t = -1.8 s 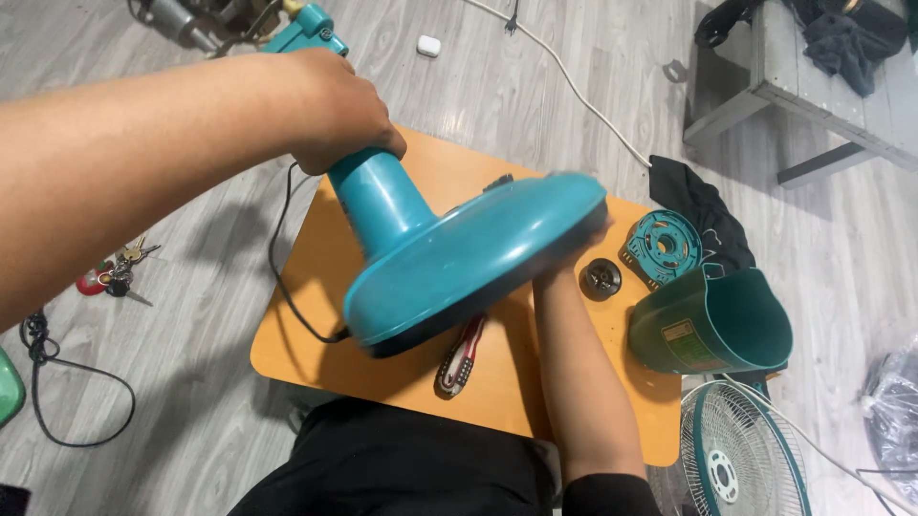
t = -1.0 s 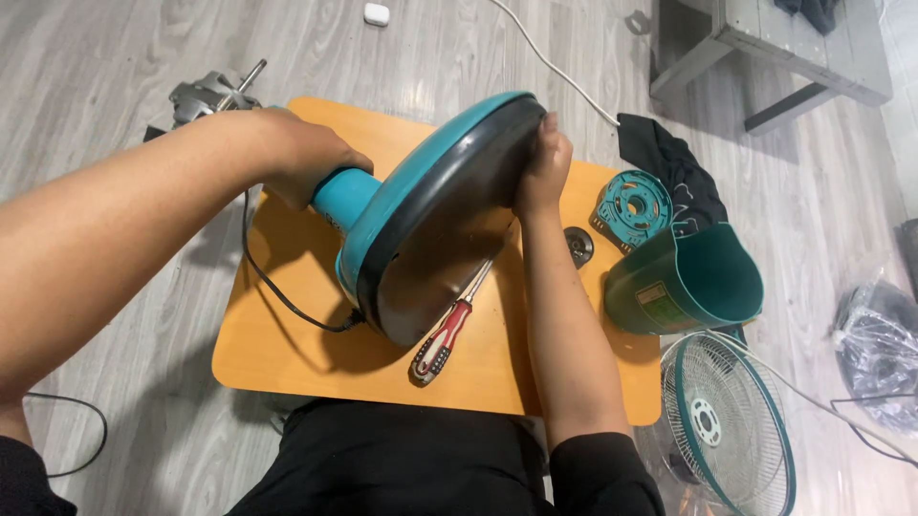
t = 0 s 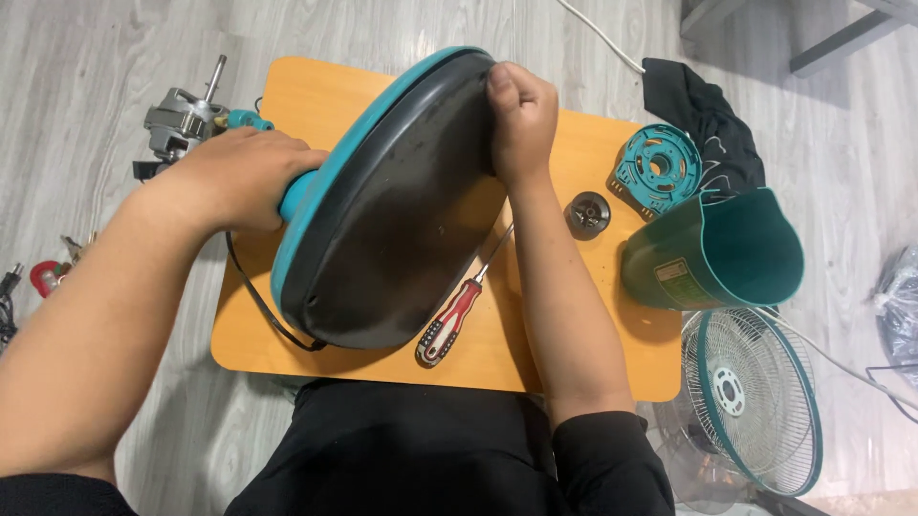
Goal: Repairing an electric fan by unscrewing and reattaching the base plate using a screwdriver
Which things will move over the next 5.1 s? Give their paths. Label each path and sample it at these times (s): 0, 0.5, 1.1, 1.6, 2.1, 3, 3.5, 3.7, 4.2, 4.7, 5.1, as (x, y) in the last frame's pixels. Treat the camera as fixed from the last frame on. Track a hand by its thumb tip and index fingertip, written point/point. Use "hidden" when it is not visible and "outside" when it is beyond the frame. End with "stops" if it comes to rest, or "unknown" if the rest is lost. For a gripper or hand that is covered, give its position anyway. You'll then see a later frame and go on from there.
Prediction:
teal electric fan body: (318, 193) (304, 195) (319, 166) (319, 158) (317, 167) (318, 171) (322, 171) (321, 171) (323, 170) stops
black fan base plate: (404, 212) (400, 208) (405, 200) (403, 198) (405, 196) (409, 190) (410, 194) (411, 193) (410, 193) (411, 201) (413, 199)
screwdriver with stars-and-stripes handle: (466, 294) (466, 294) (466, 294) (477, 300) (643, 361) (549, 378) (548, 376) (549, 358) (509, 407) (501, 414) (525, 377)
left hand: (264, 214)/(315, 182) (283, 242)/(318, 153) (354, 307)/(364, 199) (349, 301)/(357, 198) (353, 306)/(355, 213) (354, 313)/(352, 234) (355, 318)/(355, 237) (356, 318)/(353, 237) (352, 308)/(357, 231) (354, 311)/(364, 231) (357, 307)/(367, 226)
right hand: (497, 74)/(498, 112) (479, 63)/(484, 113) (494, 130)/(520, 107) (436, 380)/(438, 329) (682, 431)/(730, 388) (660, 461)/(707, 403) (663, 450)/(708, 397) (685, 414)/(706, 377) (582, 487)/(595, 437) (603, 480)/(596, 420) (621, 479)/(685, 395)

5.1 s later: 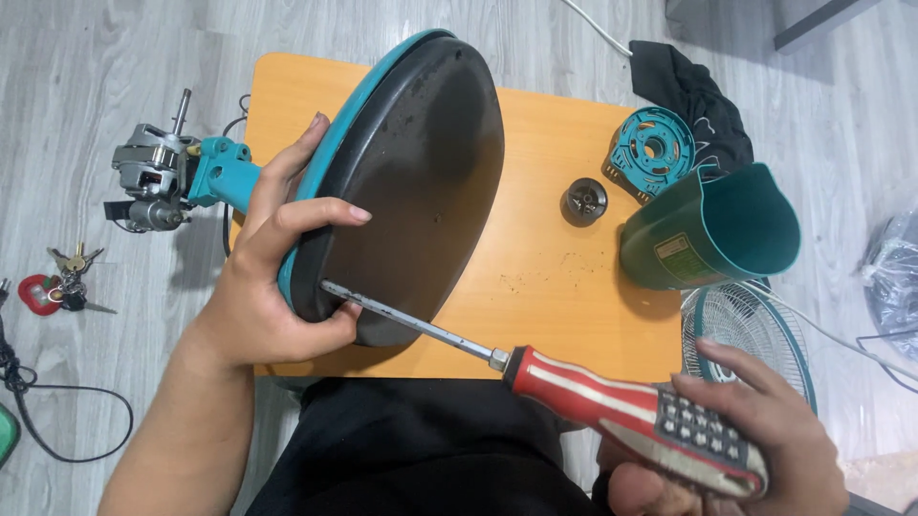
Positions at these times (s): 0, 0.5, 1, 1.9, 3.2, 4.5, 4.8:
screwdriver with stars-and-stripes handle: (531, 373) (519, 399) (531, 370) (543, 346) (536, 362) (543, 371) (535, 385)
left hand: (354, 310)/(361, 226) (356, 306)/(362, 219) (355, 306)/(362, 219) (364, 308)/(357, 174) (378, 318)/(359, 178) (379, 325)/(352, 175) (377, 326)/(352, 175)
right hand: (633, 473)/(696, 386) (636, 462)/(678, 460) (649, 465)/(680, 413) (704, 453)/(700, 331) (627, 448)/(739, 424) (658, 478)/(718, 438) (607, 477)/(679, 478)

